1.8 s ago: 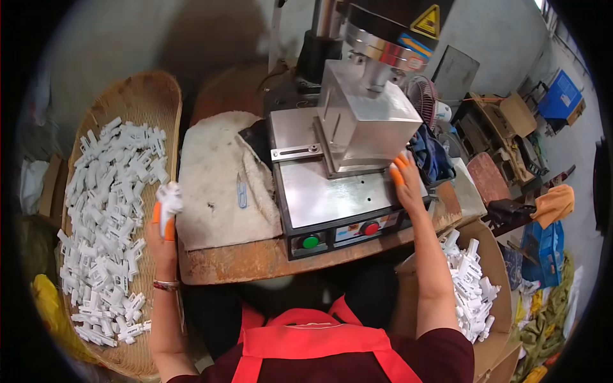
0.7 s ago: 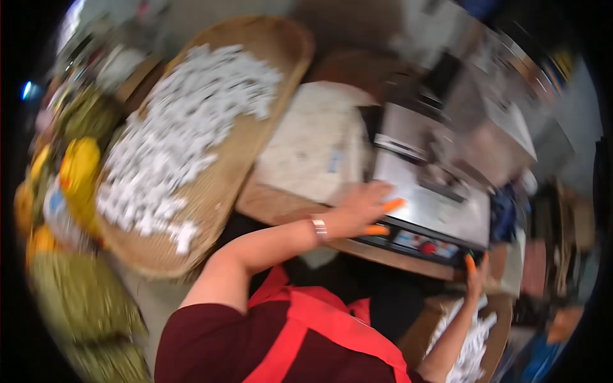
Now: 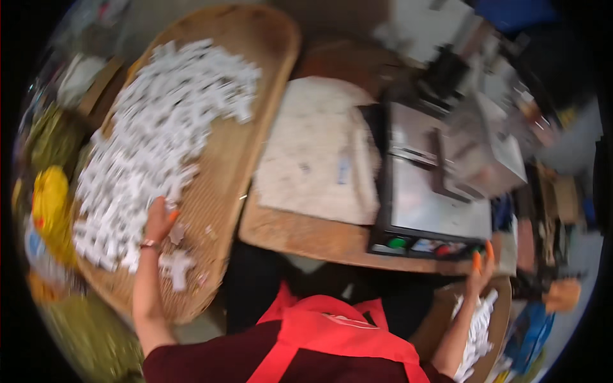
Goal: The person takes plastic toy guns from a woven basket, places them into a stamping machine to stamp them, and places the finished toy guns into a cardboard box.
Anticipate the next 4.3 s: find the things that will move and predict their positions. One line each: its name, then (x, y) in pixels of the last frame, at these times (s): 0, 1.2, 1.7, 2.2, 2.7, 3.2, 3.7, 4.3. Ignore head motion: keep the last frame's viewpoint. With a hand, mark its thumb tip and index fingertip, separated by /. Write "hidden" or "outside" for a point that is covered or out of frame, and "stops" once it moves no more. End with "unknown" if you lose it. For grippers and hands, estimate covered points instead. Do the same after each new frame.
white plastic toy gun: (173, 222) (462, 184) (450, 181) (453, 181) (456, 182) (458, 182) hidden hidden
white plastic toy gun: hidden hidden hidden (171, 188) (261, 144) (415, 170) (457, 179) hidden
left hand: (177, 213)/(169, 204) (436, 189)/(448, 179) (397, 229)/(414, 191) (196, 176)/(197, 170) (241, 136)/(241, 106) (396, 195)/(411, 172) (447, 182)/(451, 173) (325, 190)/(335, 176)
right hand: (479, 254)/(488, 243) (481, 289)/(492, 282) (466, 252)/(478, 240) (478, 253)/(486, 245) (482, 227)/(485, 217) (477, 181)/(485, 175) (498, 291)/(507, 283) (483, 256)/(492, 246)

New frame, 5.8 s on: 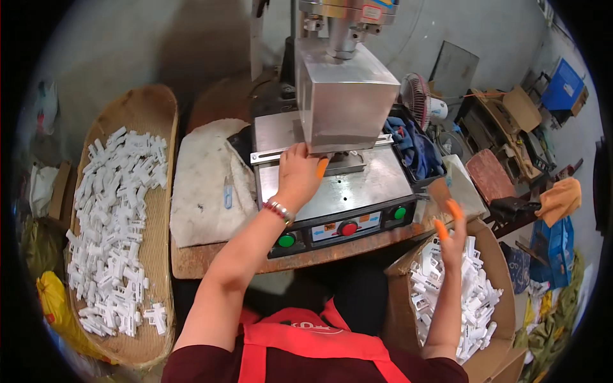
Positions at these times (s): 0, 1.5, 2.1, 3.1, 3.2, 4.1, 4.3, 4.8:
white plastic toy gun: hidden (263, 185) (292, 171) hidden hidden (381, 162) (470, 235) hidden
white plastic toy gun: (155, 316) (155, 316) (155, 316) (156, 304) (156, 302) (307, 154) (334, 158) (322, 163)
left hand: (324, 163)/(319, 155) (263, 161)/(252, 168) (289, 195)/(288, 170) (153, 280)/(153, 279) (170, 308)/(159, 297) (300, 179)/(303, 159) (326, 158)/(326, 154) (300, 234)/(302, 201)
right hand: (438, 222)/(450, 204) (357, 160)/(358, 145) (457, 234)/(467, 216) (430, 201)/(437, 190) (439, 204)/(445, 193) (398, 161)/(404, 148) (486, 229)/(493, 211) (416, 212)/(428, 196)

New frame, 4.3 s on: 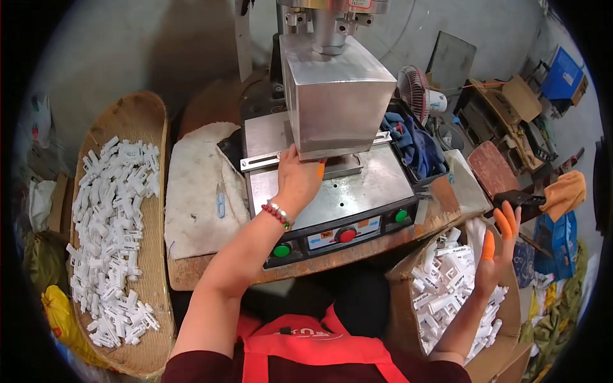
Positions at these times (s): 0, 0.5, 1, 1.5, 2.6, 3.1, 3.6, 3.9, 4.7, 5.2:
white plastic toy gun: (328, 161) (314, 167) (314, 167) (314, 167) hidden hidden hidden hidden hidden hidden
white plastic toy gun: (145, 317) (145, 317) (147, 317) (194, 214) (331, 156) (338, 159) (344, 161) (347, 162) hidden hidden
white plastic toy gun: hidden hidden hidden hidden hidden (113, 302) (131, 286) (131, 220) (332, 159) (308, 163)
left hand: (320, 161)/(320, 156) (296, 241)/(296, 207) (165, 317)/(146, 310) (172, 228)/(181, 216) (324, 157)/(319, 153) (232, 239)/(227, 225) (146, 287)/(134, 279) (136, 226)/(125, 215) (326, 158)/(324, 154) (286, 246)/(283, 213)
right hand: (491, 231)/(498, 212) (417, 211)/(430, 194) (430, 214)/(435, 202) (368, 162)/(365, 150) (440, 233)/(456, 213) (427, 207)/(438, 191) (432, 208)/(439, 195) (411, 190)/(411, 177) (489, 244)/(502, 228) (414, 211)/(430, 193)

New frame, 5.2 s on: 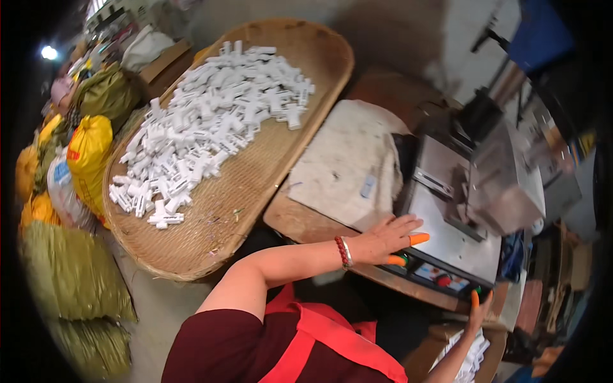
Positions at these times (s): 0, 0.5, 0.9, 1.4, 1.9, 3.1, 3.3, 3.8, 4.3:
white plastic toy gun: (464, 211) (464, 211) (464, 211) (513, 251) hidden hidden hidden hidden hidden
white plastic toy gun: hidden (212, 171) (401, 179) (444, 199) (454, 208) (454, 208) (455, 214) (504, 335) hidden
white plastic toy gun: hidden hidden hidden hidden hidden (421, 207) (434, 216) (461, 206) (467, 217)
left hand: (402, 260)/(426, 235) (227, 167)/(219, 156) (376, 191)/(383, 170) (435, 213)/(448, 195) (433, 239)/(445, 215) (435, 170)/(421, 162) (451, 185)/(442, 168) (444, 224)/(456, 211) (414, 258)/(436, 234)
right hand: (474, 292)/(491, 287) (488, 306)/(499, 303) (489, 249)/(494, 238) (510, 259)/(519, 257) (473, 294)/(492, 285) (485, 245)/(492, 236) (478, 225)/(484, 216) (506, 349)/(514, 345) (469, 294)/(486, 286)

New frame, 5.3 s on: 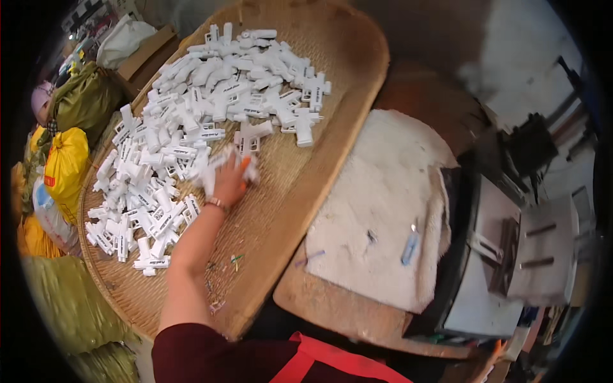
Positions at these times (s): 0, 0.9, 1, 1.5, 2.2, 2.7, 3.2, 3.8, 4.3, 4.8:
white plastic toy gun: hidden (534, 327) (525, 367) hidden hidden hidden hidden hidden hidden hidden
white plastic toy gun: (223, 169) (495, 274) (498, 270) (498, 270) (498, 270) (498, 270) (512, 273) outside hidden hidden
white plastic toy gun: hidden hidden hidden hidden (211, 189) (481, 266) (489, 284) (505, 270) (513, 279) (512, 283)
left hand: (238, 182)/(243, 160) (475, 295)/(498, 278) (491, 281)/(506, 268) (451, 319)/(477, 295) (221, 170)/(209, 166) (441, 264)/(459, 243) (452, 283)/(469, 267) (500, 262)/(505, 254) (502, 273)/(506, 265) (447, 326)/(474, 300)
right hand: (492, 340)/(502, 335) (531, 330)/(535, 328) (520, 373)/(525, 371) (488, 332)/(502, 322) (499, 353)/(508, 346) (513, 286)/(516, 279) (520, 271)/(532, 266) outside (493, 351)/(503, 344) (486, 336)/(501, 325)

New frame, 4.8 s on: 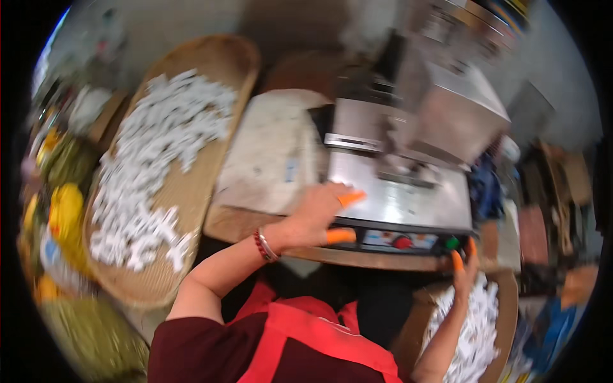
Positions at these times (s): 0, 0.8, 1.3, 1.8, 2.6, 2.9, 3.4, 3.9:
white plastic toy gun: hidden (162, 231) (224, 163) (351, 173) (397, 167) stops
white plastic toy gun: (179, 251) (179, 251) (179, 251) (179, 251) (179, 251) (179, 251) (185, 273) (291, 163)
left hand: (350, 228)/(362, 192) (194, 224)/(183, 208) (218, 171)/(218, 140) (332, 204)/(337, 167) (352, 228)/(366, 193) (224, 204)/(228, 193) (192, 284)/(182, 263) (281, 188)/(285, 169)
right hand: (455, 253)/(470, 238) (474, 243)/(482, 235) (468, 218)/(476, 203) (428, 160)/(436, 150) (454, 244)/(469, 233) (473, 252)/(481, 240) (465, 219)/(473, 207) (426, 164)/(433, 156)

